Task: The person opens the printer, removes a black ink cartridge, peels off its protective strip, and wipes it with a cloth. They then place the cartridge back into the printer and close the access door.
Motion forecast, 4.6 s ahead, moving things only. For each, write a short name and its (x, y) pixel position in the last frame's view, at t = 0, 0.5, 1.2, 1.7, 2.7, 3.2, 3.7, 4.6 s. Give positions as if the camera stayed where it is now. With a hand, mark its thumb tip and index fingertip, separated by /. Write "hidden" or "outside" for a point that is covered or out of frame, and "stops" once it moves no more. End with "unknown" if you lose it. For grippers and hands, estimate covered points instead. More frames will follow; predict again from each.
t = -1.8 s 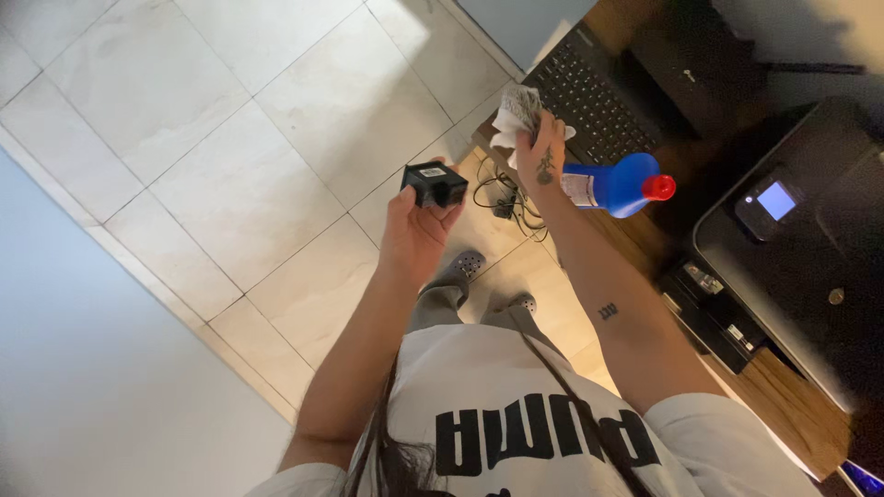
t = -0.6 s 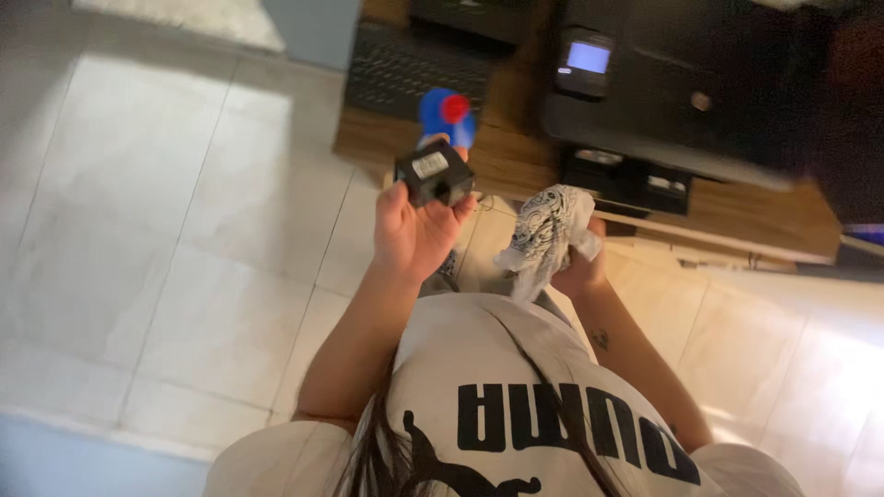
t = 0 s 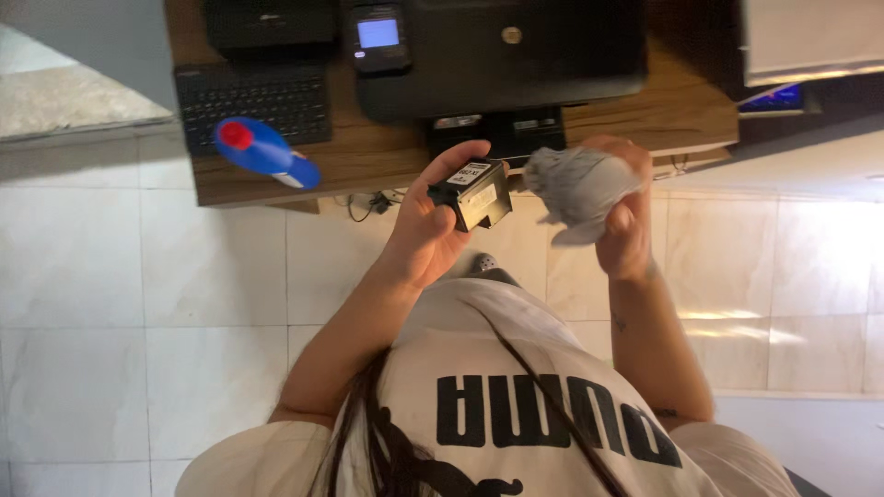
black ink cartridge: (471, 193) (483, 189) (485, 189) (491, 198) (477, 182) (489, 178) (502, 185) (509, 195)
white patterned cloth: (580, 191) (522, 214) (569, 192) (549, 189) (541, 201) (584, 184) (580, 203) (561, 185)
left hand: (444, 212)/(482, 144) (477, 232)/(493, 155) (475, 226)/(489, 147) (487, 237)/(500, 156) (455, 214)/(483, 144) (503, 224)/(481, 145) (509, 224)/(492, 155) (514, 227)/(508, 168)
right hand: (610, 211)/(603, 159) (520, 248)/(525, 218) (555, 229)/(570, 200) (528, 234)/(536, 204) (535, 241)/(535, 209) (578, 208)/(584, 174) (622, 201)/(608, 167) (541, 206)/(551, 178)

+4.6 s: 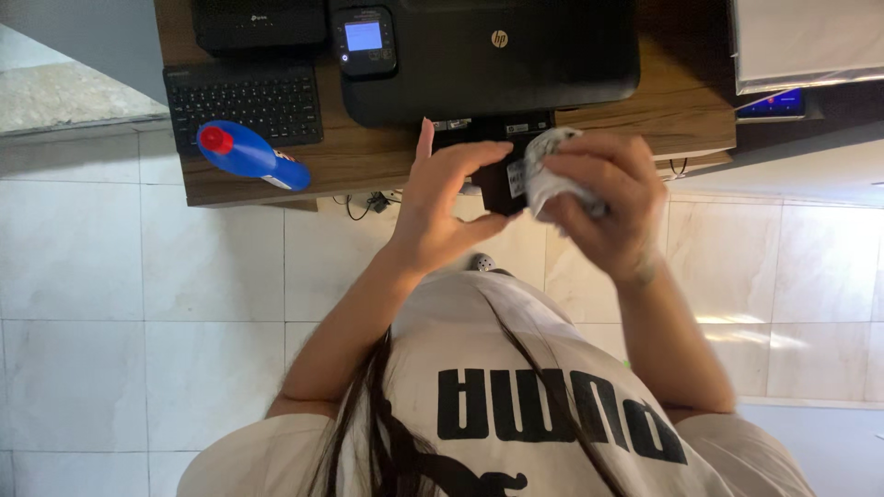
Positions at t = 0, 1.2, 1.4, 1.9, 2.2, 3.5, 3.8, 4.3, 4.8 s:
black ink cartridge: (503, 182) (496, 154) (498, 148) (514, 156) (518, 156) (504, 227) (503, 209) (520, 175) (495, 178)
white patterned cloth: (555, 171) (539, 182) (534, 183) (551, 182) (543, 190) (605, 254) (571, 221) (595, 171) (567, 205)
left hand: (508, 215)/(502, 154) (482, 165)/(493, 166) (486, 164)/(500, 170) (489, 172)/(505, 167) (496, 176)/(516, 164) (477, 245)/(523, 198) (478, 227)/(516, 185) (513, 187)/(523, 143) (473, 179)/(488, 157)
right hand: (535, 192)/(545, 164) (534, 174)/(548, 151) (532, 197)/(548, 169) (549, 194)/(566, 166) (549, 216)/(564, 187) (650, 230)/(632, 181) (600, 205)/(598, 160) (628, 161)/(618, 142) (584, 154)/(593, 174)

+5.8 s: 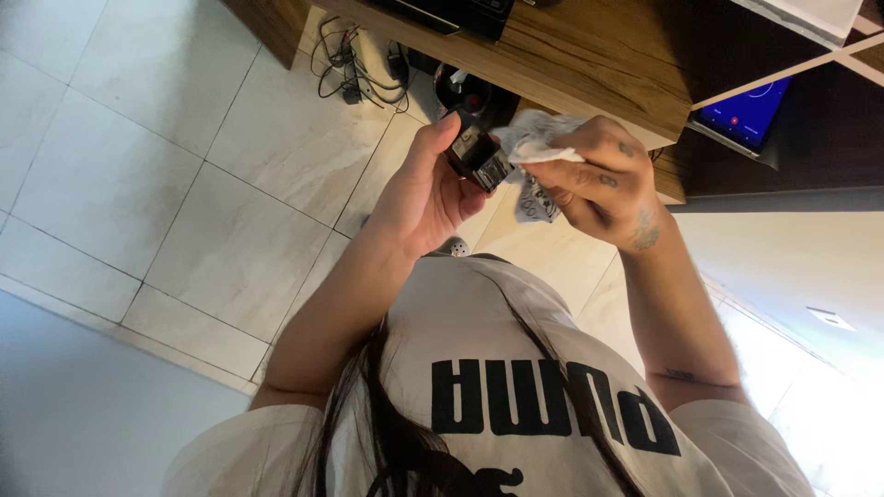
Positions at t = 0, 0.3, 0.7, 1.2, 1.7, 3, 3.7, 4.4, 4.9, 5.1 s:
black ink cartridge: (474, 150) (473, 139) (464, 136) (460, 125) (472, 130) (464, 123) (464, 155) (469, 163) (469, 161) (475, 155)
white patterned cloth: (535, 159) (532, 168) (514, 161) (529, 178) (517, 160) (537, 185) (519, 183) (511, 188) stops
left hand: (446, 112)/(490, 140) (442, 97)/(483, 123) (438, 102)/(473, 123) (433, 91)/(468, 113) (439, 77)/(498, 123) (423, 78)/(487, 114) (454, 203)/(465, 111) (463, 215)/(470, 122) (462, 208)/(466, 122) (466, 208)/(467, 118)
right hand: (533, 181)/(530, 164) (535, 186)/(550, 151) (543, 136)/(549, 123) (559, 125)/(545, 130) (549, 167)/(542, 151) (601, 161)/(580, 163) (528, 187)/(527, 172) (532, 173)/(541, 166) (531, 180)/(534, 180) (550, 202)/(547, 196)

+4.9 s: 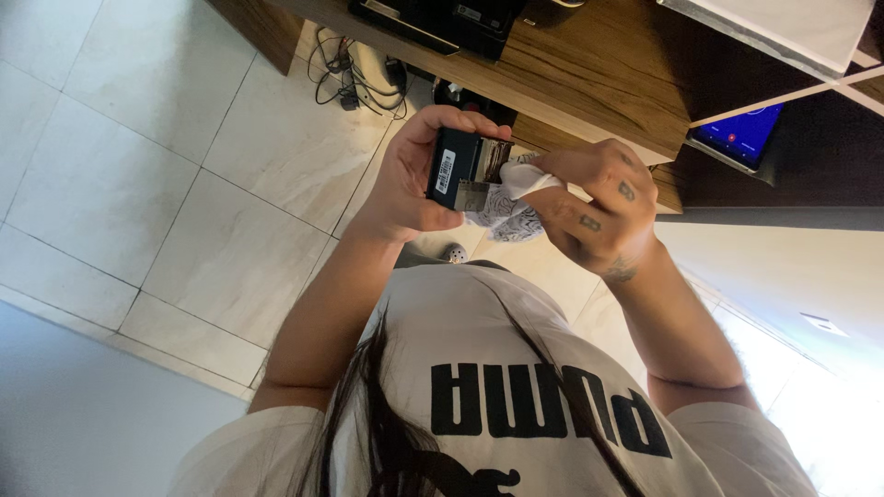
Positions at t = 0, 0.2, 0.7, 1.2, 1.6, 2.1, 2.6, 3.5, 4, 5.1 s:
black ink cartridge: (467, 171) (473, 166) (465, 167) (413, 96) (416, 65) (406, 92) (413, 100) (422, 81) (480, 103) (524, 139)
white patterned cloth: (512, 202) (509, 204) (520, 222) (500, 204) (481, 179) (487, 199) (476, 203) (487, 214) (523, 177) (541, 184)
left hand: (460, 217)/(464, 133) (464, 217)/(466, 130) (454, 218)/(454, 126) (366, 107)/(442, 82) (367, 79)/(449, 46) (364, 87)/(440, 75) (363, 87)/(459, 79) (377, 75)/(462, 54) (439, 98)/(503, 62) (493, 173)/(536, 105)
right hand: (528, 190)/(531, 190) (547, 213)/(543, 206) (617, 167)/(604, 188) (551, 189)/(532, 181) (485, 212)/(469, 200) (552, 144)/(552, 134) (537, 160)/(525, 147) (509, 168)/(498, 159) (501, 175)/(509, 155) (540, 185)/(563, 143)

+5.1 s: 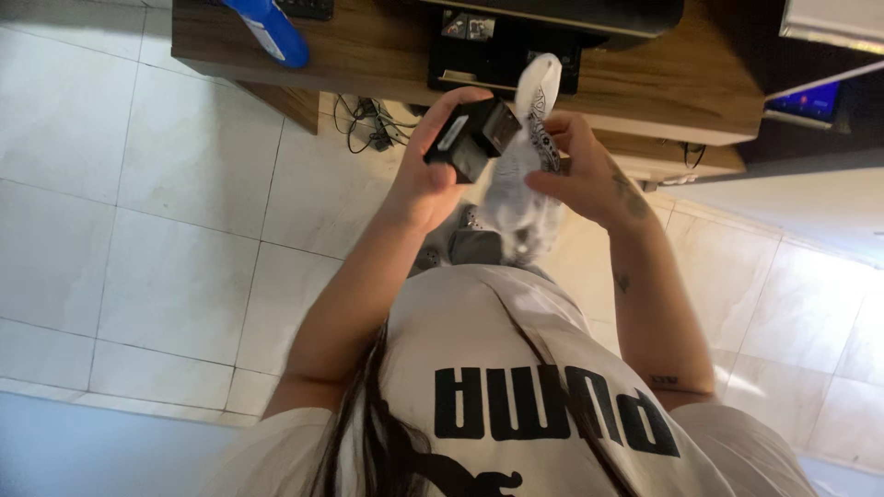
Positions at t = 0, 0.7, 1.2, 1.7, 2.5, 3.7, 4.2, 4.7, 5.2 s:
black ink cartridge: (472, 138) (486, 131) (515, 157) (511, 136) (531, 174) (540, 185) (551, 215) (560, 225) (550, 204)
white patterned cloth: (526, 173) (528, 173) (495, 233) (533, 201) (495, 235) (600, 140) (596, 151) (569, 150) (588, 164)
left hand: (444, 179)/(482, 101) (506, 182)/(471, 93) (528, 191)/(492, 115) (524, 176)/(495, 104) (533, 211)/(514, 139) (514, 200)/(531, 182) (524, 213)/(529, 205) (528, 217)/(539, 212) (524, 200)/(533, 189)
right hand: (524, 174)/(541, 126) (556, 168)/(544, 157) (529, 187)/(520, 176) (562, 202)/(542, 171) (549, 166)/(534, 149) (681, 81)/(643, 84) (645, 182)/(616, 179) (591, 218)/(582, 213) (602, 218)/(599, 205)

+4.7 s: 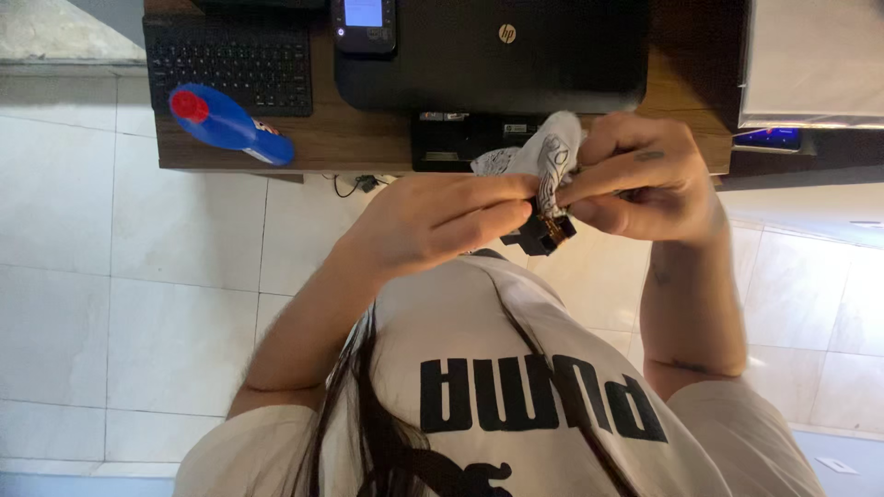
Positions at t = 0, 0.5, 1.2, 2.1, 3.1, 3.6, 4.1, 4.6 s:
black ink cartridge: (541, 228) (530, 209) (527, 218) (533, 225) (545, 268) (537, 267) (466, 139) (474, 147)
white patterned cloth: (546, 159) (564, 171) (563, 168) (599, 163) (583, 171) (564, 180) (536, 195) (541, 176)
left hand: (512, 223)/(519, 216) (507, 208)/(511, 195) (514, 221)/(514, 197) (502, 246)/(514, 203) (525, 250)/(516, 273) (519, 248)/(525, 284) (473, 207)/(464, 109) (447, 204)/(484, 124)
right hand: (572, 220)/(563, 216) (582, 220)/(578, 208) (603, 223)/(580, 216) (649, 167)/(629, 137) (630, 168)/(605, 133) (597, 179)/(576, 159) (562, 189)/(555, 151) (554, 210)/(544, 152)

